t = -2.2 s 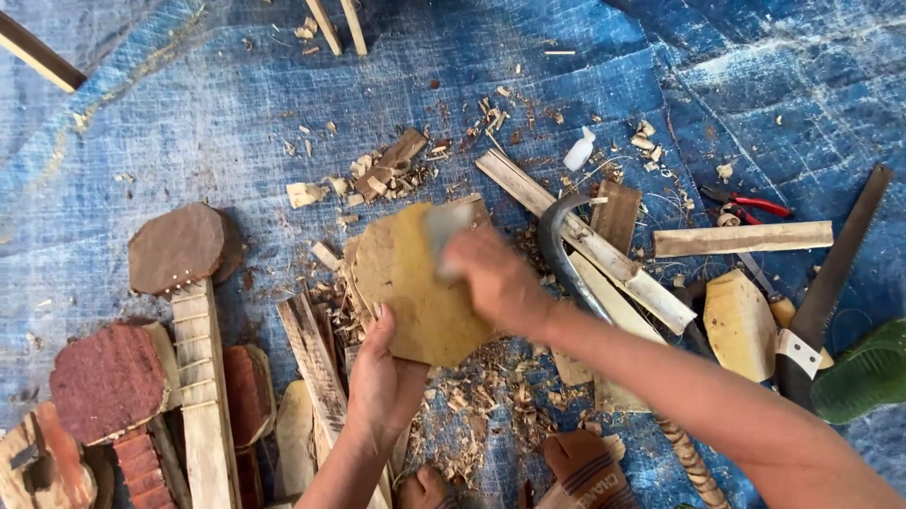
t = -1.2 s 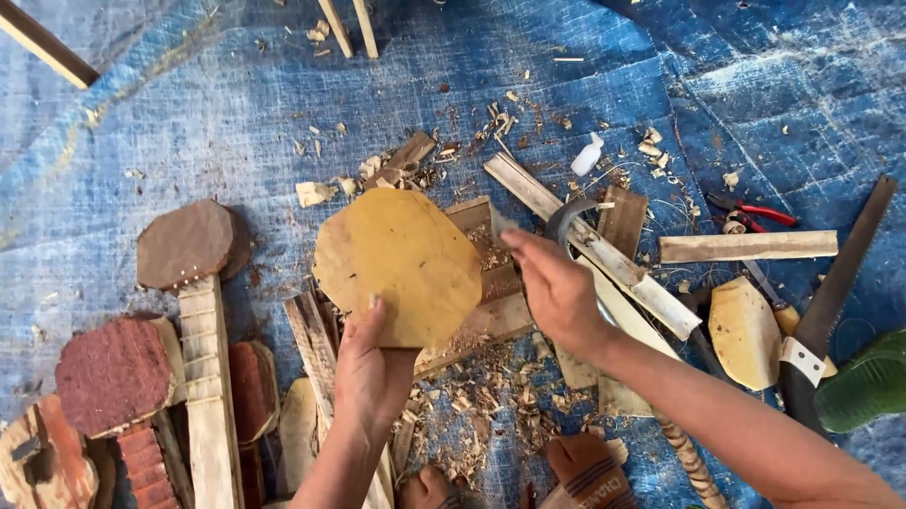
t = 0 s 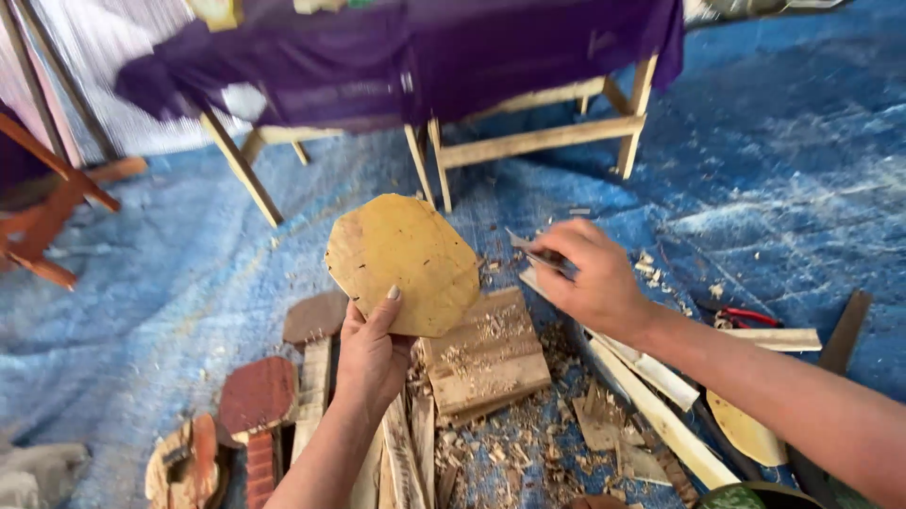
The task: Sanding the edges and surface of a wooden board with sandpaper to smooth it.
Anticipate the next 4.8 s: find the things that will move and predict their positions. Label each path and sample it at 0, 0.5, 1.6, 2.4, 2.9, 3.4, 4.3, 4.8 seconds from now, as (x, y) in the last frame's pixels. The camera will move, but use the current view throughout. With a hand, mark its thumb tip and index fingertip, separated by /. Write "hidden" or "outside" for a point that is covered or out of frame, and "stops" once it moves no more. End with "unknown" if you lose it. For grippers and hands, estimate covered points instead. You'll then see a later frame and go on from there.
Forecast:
yellow octagonal wooden board: (402, 264) (392, 219) (436, 235) (475, 267) (484, 288) (508, 314) (515, 338) (519, 343)
piece of sandpaper: (538, 253) (468, 264) (517, 258) (532, 262) (489, 304) (534, 243) (489, 297) (521, 270)
left hand: (392, 289)/(379, 277) (368, 251)/(366, 228) (409, 267)/(404, 243) (427, 271)/(439, 258) (434, 275)/(447, 268) (509, 310)/(484, 289) (508, 339)/(497, 313) (517, 342)/(494, 309)
right hand: (536, 263)/(530, 251) (462, 283)/(447, 287) (502, 276)/(486, 271) (543, 274)/(519, 254) (492, 318)/(462, 310) (543, 256)/(523, 235) (483, 299)/(454, 292) (526, 283)/(499, 269)

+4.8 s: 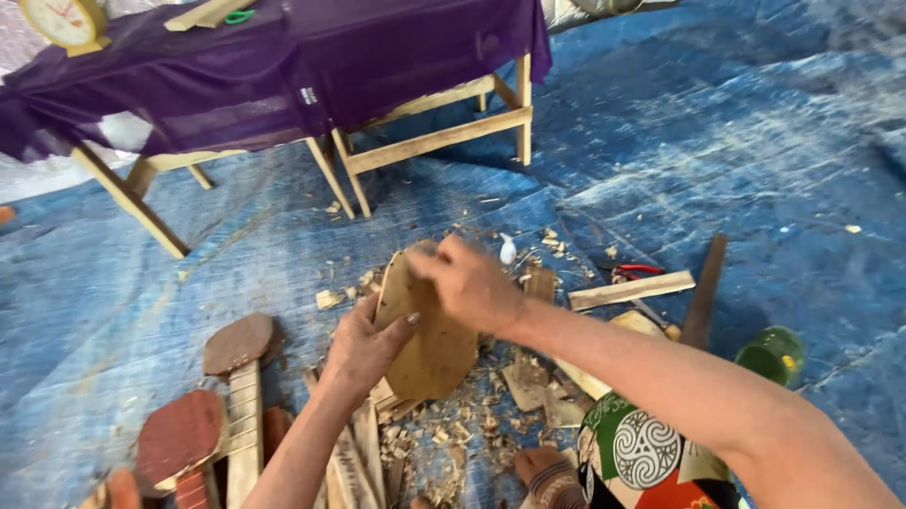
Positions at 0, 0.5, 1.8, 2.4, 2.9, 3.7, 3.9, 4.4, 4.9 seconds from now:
yellow octagonal wooden board: (426, 322) (429, 322) (425, 316) (422, 313) (420, 307) (420, 312) (416, 301) (419, 304) (437, 315)
piece of sandpaper: (422, 259) (403, 275) (409, 287) (425, 268) (425, 261) (428, 262) (409, 264) (465, 237) (449, 232)
left hand: (422, 320)/(403, 298) (426, 315)/(420, 296) (413, 310)/(391, 282) (418, 312)/(392, 285) (418, 310)/(392, 281) (417, 306)/(390, 281) (414, 304)/(380, 278) (407, 309)/(389, 278) (436, 315)/(424, 299)
right hand: (427, 269)/(402, 260) (407, 281)/(380, 274) (405, 306)/(382, 292) (430, 283)/(404, 274) (428, 269)/(399, 259) (434, 276)/(405, 262) (410, 280)/(387, 266) (470, 245)/(462, 237) (449, 243)/(442, 234)

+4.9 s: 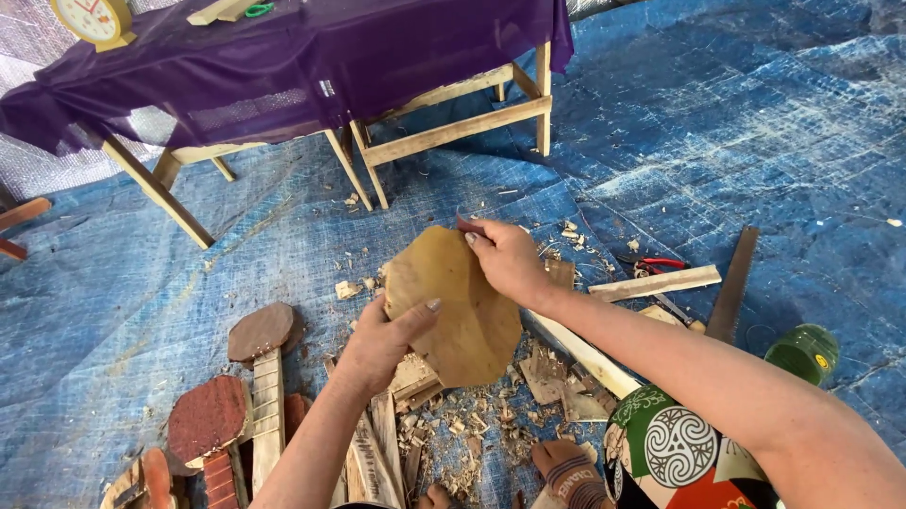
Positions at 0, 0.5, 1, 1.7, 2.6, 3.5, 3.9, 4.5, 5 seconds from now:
yellow octagonal wooden board: (453, 305) (442, 299) (420, 291) (432, 291) (433, 296) (422, 289) (433, 294) stops
piece of sandpaper: (466, 222) (437, 236) (432, 237) (444, 224) (437, 220) (423, 248) (432, 237) (422, 242) (440, 231)
left hand: (452, 305)/(440, 290) (445, 296)/(432, 289) (412, 298)/(410, 294) (432, 295)/(425, 283) (437, 306)/(427, 281) (431, 298)/(407, 262) (438, 298)/(429, 275) (437, 299)/(428, 282) (439, 300)/(433, 284)
right hand: (465, 233)/(459, 224) (447, 252)/(431, 239) (447, 251)/(429, 240) (453, 244)/(439, 226) (454, 243)/(432, 223) (442, 263)/(412, 243) (443, 252)/(419, 236) (435, 255)/(403, 237) (455, 247)/(430, 231)

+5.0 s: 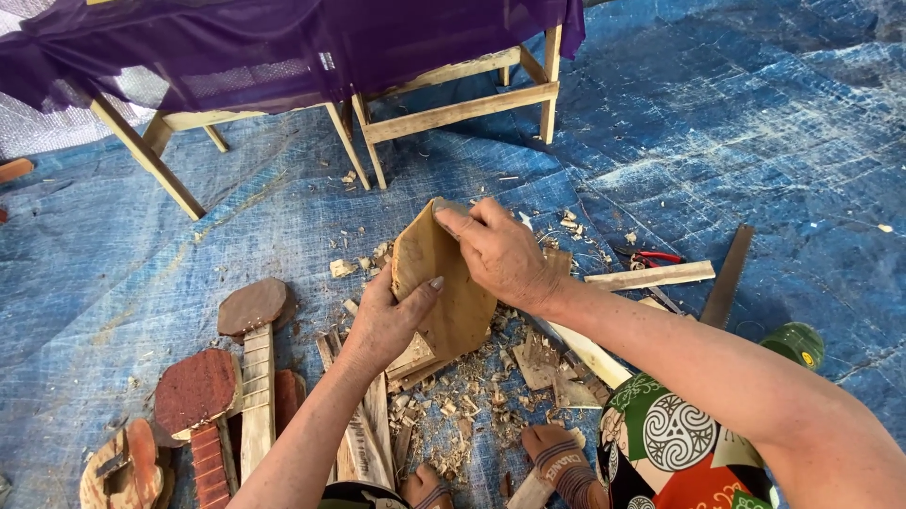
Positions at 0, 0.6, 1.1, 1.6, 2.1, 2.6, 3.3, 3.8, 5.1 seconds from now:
yellow octagonal wooden board: (443, 280) (448, 285) (436, 281) (445, 282) (443, 287) (429, 271) (439, 283) (417, 265) (430, 246)
piece of sandpaper: (449, 212) (441, 220) (426, 242) (452, 217) (430, 249) (449, 218) (450, 220) (419, 273) (454, 205)
left hand: (445, 281)/(439, 265) (449, 283)/(439, 270) (437, 281)/(424, 270) (442, 288)/(433, 275) (429, 291)/(431, 280) (379, 239)/(400, 241) (397, 235)/(405, 246) (373, 241)/(386, 240) (429, 273)/(428, 265)
right hand: (464, 229)/(439, 211) (443, 238)/(417, 223) (439, 261)/(409, 252) (464, 229)/(432, 210) (430, 273)/(405, 253) (451, 236)/(431, 221) (448, 238)/(432, 221) (422, 287)/(399, 277) (452, 234)/(432, 226)

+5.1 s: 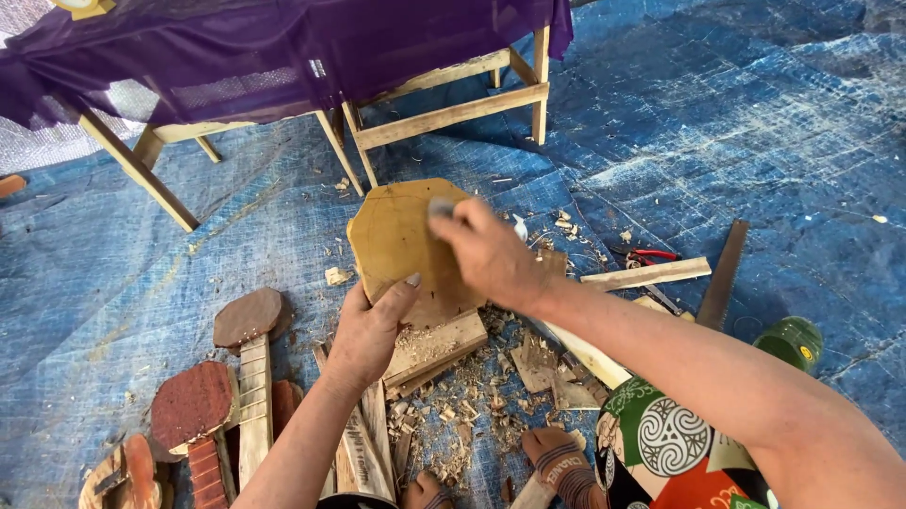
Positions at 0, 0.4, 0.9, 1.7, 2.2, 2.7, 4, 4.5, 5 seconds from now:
yellow octagonal wooden board: (418, 253) (419, 258) (425, 271) (434, 278) (401, 250) (428, 273) (432, 273) (427, 268) (411, 253)
piece of sandpaper: (442, 211) (450, 205) (437, 220) (421, 238) (488, 224) (471, 208) (450, 193) (438, 211) (391, 264)
left hand: (417, 281)/(416, 272) (421, 290)/(420, 280) (423, 303)/(424, 282) (427, 309)/(429, 289) (401, 271)/(398, 261) (426, 295)/(423, 279) (431, 288)/(420, 265) (392, 264)/(403, 254) (356, 249)/(384, 240)
right hand: (441, 240)/(420, 232) (449, 228)/(438, 216) (433, 243)/(423, 238) (421, 258)/(406, 247) (477, 206)/(472, 214) (475, 214)/(468, 205) (451, 213)/(439, 204) (436, 235)/(420, 225) (391, 289)/(376, 284)

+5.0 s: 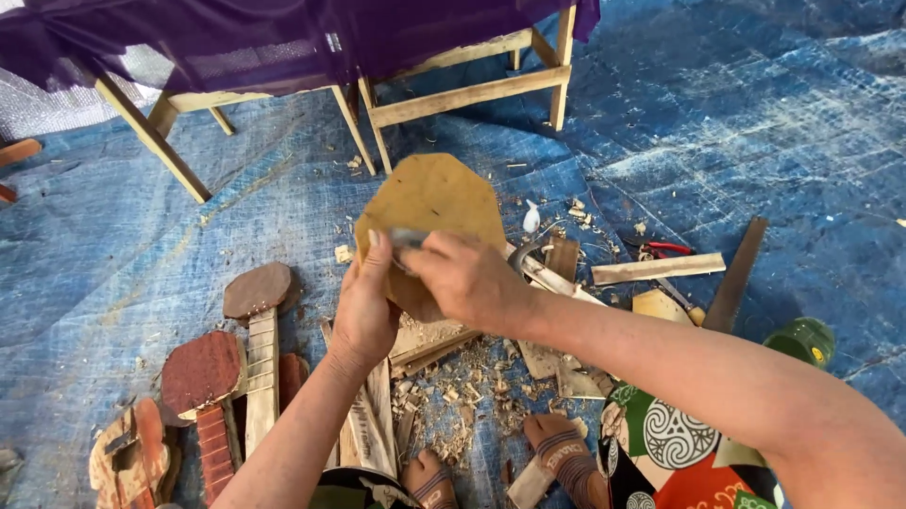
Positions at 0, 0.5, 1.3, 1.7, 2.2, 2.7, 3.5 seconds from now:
yellow octagonal wooden board: (429, 233) (424, 233) (421, 229) (418, 232) (408, 211) (428, 207) (439, 219)
piece of sandpaper: (408, 243) (443, 198) (468, 186) (431, 232) (504, 221) (493, 204) (448, 201)
left hand: (374, 226)/(401, 219) (372, 231)/(388, 226) (363, 232)/(383, 226) (359, 225)/(381, 220) (338, 208)/(355, 206) (336, 214)/(380, 232) (394, 253)/(399, 244)
right hand: (407, 269)/(392, 263) (445, 224)/(432, 216) (472, 205)/(459, 191) (440, 245)/(422, 239) (495, 189)/(488, 176) (470, 214)/(471, 190) (423, 226)/(404, 217)

